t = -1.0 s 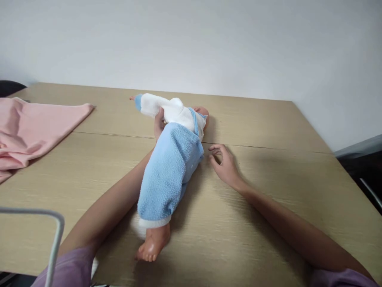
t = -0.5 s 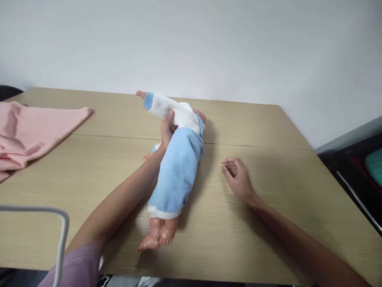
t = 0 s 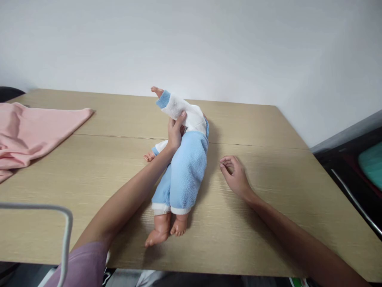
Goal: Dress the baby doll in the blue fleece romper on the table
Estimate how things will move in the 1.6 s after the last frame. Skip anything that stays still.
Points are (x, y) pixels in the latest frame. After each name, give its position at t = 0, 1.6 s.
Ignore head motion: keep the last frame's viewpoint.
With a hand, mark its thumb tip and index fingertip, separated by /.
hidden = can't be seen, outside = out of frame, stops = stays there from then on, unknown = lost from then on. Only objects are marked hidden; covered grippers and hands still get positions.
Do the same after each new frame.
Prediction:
baby doll in white top: (188, 143) (202, 164)
blue fleece romper: (186, 169) (200, 176)
left hand: (186, 111)/(185, 112) (178, 138)/(173, 139)
right hand: (221, 164)/(221, 163) (242, 145)/(234, 150)

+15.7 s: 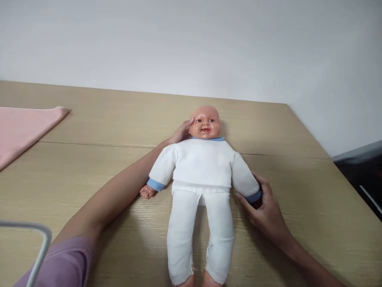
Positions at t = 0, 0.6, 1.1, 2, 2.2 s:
left hand: (195, 116)/(210, 124) (200, 137)/(199, 118) (201, 136)/(200, 119) stops

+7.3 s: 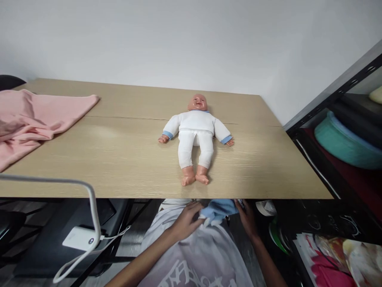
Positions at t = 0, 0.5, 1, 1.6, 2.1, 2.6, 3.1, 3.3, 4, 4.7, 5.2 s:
blue fleece romper: (218, 210) (219, 223) (212, 148) (213, 131) (202, 132) (200, 133) (197, 134) (195, 130) (192, 135) (197, 126) (204, 162)
left hand: (205, 218)/(206, 217) (195, 246)/(196, 223) (213, 138)/(213, 119) (208, 95)/(211, 100) (203, 102)/(196, 103) (191, 120)/(192, 116) (186, 127)/(182, 125) (184, 107)/(180, 123) (179, 122)/(182, 133) (191, 119)/(189, 130) (188, 153)/(186, 149)
right hand: (236, 200)/(233, 200) (240, 214)/(237, 208) (217, 126)/(215, 124) (199, 71)/(210, 81) (208, 98)/(199, 75) (212, 96)/(204, 93) (200, 129)/(195, 128) (196, 129)/(188, 127) (198, 144)/(181, 131) (199, 138)/(188, 122) (198, 153)/(195, 145)

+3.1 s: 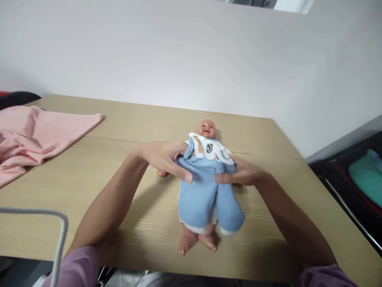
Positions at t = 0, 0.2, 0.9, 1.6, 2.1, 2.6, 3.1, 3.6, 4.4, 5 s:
blue fleece romper: (208, 187) (205, 182) (200, 184) (209, 185) (216, 228) (200, 239) (196, 236) (202, 218) (205, 211) (208, 219)
left hand: (194, 183)/(189, 172) (193, 157)/(186, 168) (184, 169)/(187, 176) (202, 184)/(198, 187) (193, 215)/(191, 205) (181, 231)/(178, 232) (180, 240)/(180, 219) (175, 215)/(184, 207) (183, 182)/(180, 177) (211, 206)/(209, 182)
right hand: (212, 181)/(204, 170) (206, 181)/(195, 169) (208, 208)/(186, 172) (214, 215)/(197, 169) (208, 213)/(203, 196) (189, 232)/(190, 208) (200, 237)/(197, 217) (201, 217)/(200, 211) (227, 213)/(221, 195) (224, 201)/(213, 200)

